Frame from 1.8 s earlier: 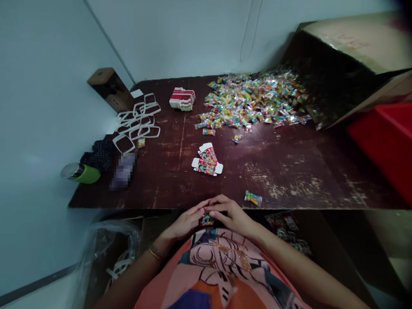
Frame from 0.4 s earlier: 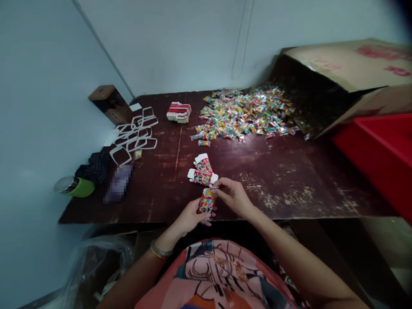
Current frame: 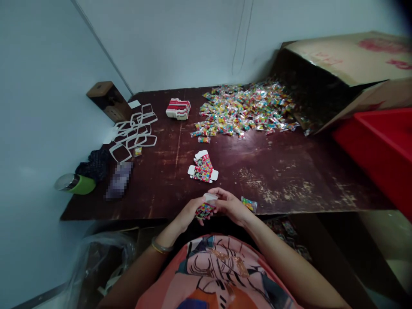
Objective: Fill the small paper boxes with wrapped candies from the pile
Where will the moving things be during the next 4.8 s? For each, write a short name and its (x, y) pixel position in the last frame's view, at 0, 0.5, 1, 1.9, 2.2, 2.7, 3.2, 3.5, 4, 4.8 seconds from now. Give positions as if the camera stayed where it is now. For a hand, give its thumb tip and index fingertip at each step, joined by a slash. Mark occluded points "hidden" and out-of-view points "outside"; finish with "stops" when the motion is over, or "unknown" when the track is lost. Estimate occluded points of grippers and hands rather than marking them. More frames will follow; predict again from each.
small colorful paper box: (203, 174) (203, 174) (203, 174) (204, 212) (209, 213) (217, 218) (216, 228) (210, 228) (210, 226) (216, 207)
wrapped candy: (249, 204) (249, 204) (249, 204) (249, 204) (249, 204) (249, 204) (249, 204) (249, 204) (249, 204) (228, 196)
left hand: (205, 198)/(215, 206) (210, 210)/(216, 203) (215, 200)/(219, 197) (217, 212)/(215, 206) (223, 222)/(219, 215) (215, 214)/(211, 203) (211, 221)/(213, 219) (208, 217)/(213, 203) (208, 225)/(212, 200) (219, 221)/(220, 207)
right hand: (211, 202)/(209, 195) (213, 205)/(206, 200) (253, 211)/(246, 207) (210, 205)/(204, 198) (210, 214)/(214, 217) (227, 204)/(226, 206) (217, 221)/(212, 214) (210, 213)/(208, 221) (219, 223)/(211, 213) (228, 196)/(226, 196)

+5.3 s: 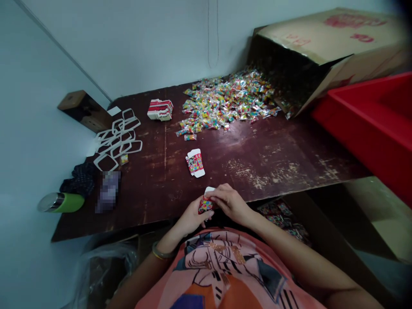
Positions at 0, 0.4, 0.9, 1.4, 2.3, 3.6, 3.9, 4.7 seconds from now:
small colorful paper box: (196, 163) (196, 163) (196, 163) (213, 170) (207, 200) (213, 220) (211, 219) (192, 194)
left hand: (214, 209)/(214, 200) (210, 204)/(217, 204) (211, 205)/(217, 200) (209, 189)/(213, 177) (219, 207)/(219, 205) (212, 213)/(219, 210) (214, 219)/(220, 206) (201, 193)/(199, 188)
right hand: (214, 197)/(207, 198) (210, 206)/(206, 202) (213, 203)/(205, 194) (256, 197)/(252, 192) (209, 200)/(207, 193) (210, 208)/(209, 212) (213, 217)/(206, 215) (231, 192)/(229, 170)

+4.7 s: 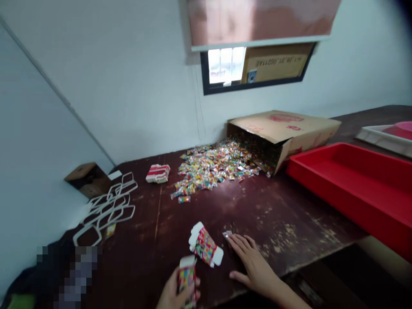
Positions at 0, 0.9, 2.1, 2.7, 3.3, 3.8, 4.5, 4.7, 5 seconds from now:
small colorful paper box: (187, 282) (211, 294) (255, 308) hidden hidden hidden hidden hidden hidden
small colorful paper box: (206, 245) (206, 245) (206, 245) (207, 247) outside outside outside outside outside
left hand: (198, 279)/(196, 269) (208, 272)/(220, 286) (223, 301)/(229, 286) (197, 282)/(201, 273) outside (213, 295)/(205, 279) outside/(211, 283) outside/(211, 284) outside/(210, 280)
right hand: (234, 274)/(228, 240) (222, 272)/(216, 267) (252, 286)/(245, 287) (209, 260)/(207, 237) (206, 302)/(210, 298) (215, 296)/(219, 284) (206, 306)/outside (207, 303)/(204, 308) (209, 295)/(208, 302)

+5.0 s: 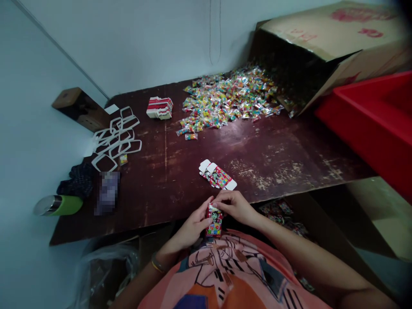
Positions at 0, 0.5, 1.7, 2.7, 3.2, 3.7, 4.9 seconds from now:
small colorful paper box: (214, 221) (197, 218) (212, 200) (227, 206) hidden hidden hidden
small colorful paper box: (221, 177) (221, 177) (221, 177) (221, 177) (217, 172) (212, 200) (220, 223)
left hand: (214, 220)/(214, 196) (196, 218)/(201, 200) (217, 204)/(218, 191) (221, 199)/(228, 195) (207, 195)/(212, 192) (222, 203)/(221, 191) (221, 213)/(223, 208)
right hand: (214, 204)/(212, 208) (193, 154)/(190, 148) (220, 189)/(213, 189) (236, 200)/(228, 195) (219, 178)/(218, 166) (218, 194)/(212, 186) (217, 211)/(215, 215)

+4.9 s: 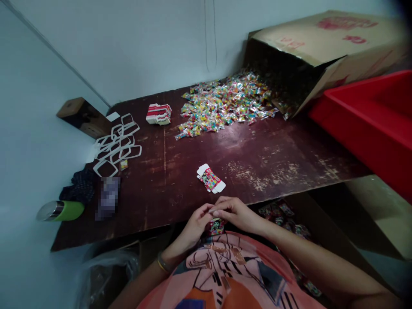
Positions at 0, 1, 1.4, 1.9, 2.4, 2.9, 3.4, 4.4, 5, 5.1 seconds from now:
small colorful paper box: (216, 225) (191, 213) (163, 214) (199, 210) (207, 219) (203, 236) (202, 247) (210, 215) (223, 214) (264, 217)
left hand: (218, 215)/(220, 210) (196, 223)/(202, 201) (176, 223)/(182, 209) (213, 213)/(211, 199) (216, 221)/(214, 206) (206, 217)/(212, 212) (204, 216)/(213, 210) (215, 208)/(222, 205) (216, 207)/(225, 206) (208, 202)/(216, 199)
right hand: (213, 213)/(212, 217) (197, 163)/(196, 164) (201, 144)/(197, 140) (215, 188)/(218, 184) (219, 187)/(218, 187) (210, 204)/(207, 198) (207, 216)/(202, 211) (219, 204)/(212, 202) (237, 203)/(231, 201) (261, 205)/(257, 207)

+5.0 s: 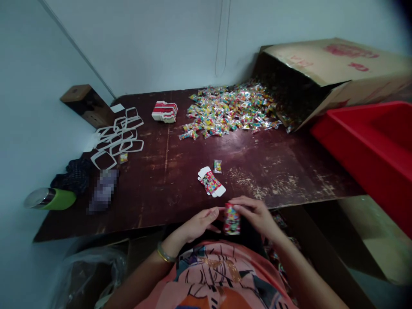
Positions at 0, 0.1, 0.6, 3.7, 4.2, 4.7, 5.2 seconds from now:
small colorful paper box: (232, 219) (272, 227) hidden hidden hidden hidden hidden
small colorful paper box: (212, 182) (212, 182) (211, 180) (198, 227) (188, 218) (179, 211) (209, 202)
wrapped candy: hidden hidden hidden hidden hidden (220, 143) (226, 149)
left hand: (218, 211)/(226, 211) (209, 205)/(216, 203) (199, 202)/(204, 198) unknown
right hand: (240, 209)/(233, 207) (262, 213)/(258, 215) (214, 195)/(214, 179) (201, 231)/(193, 227) (185, 202)/(182, 205) (225, 142)/(219, 138) (211, 188)/(213, 189)

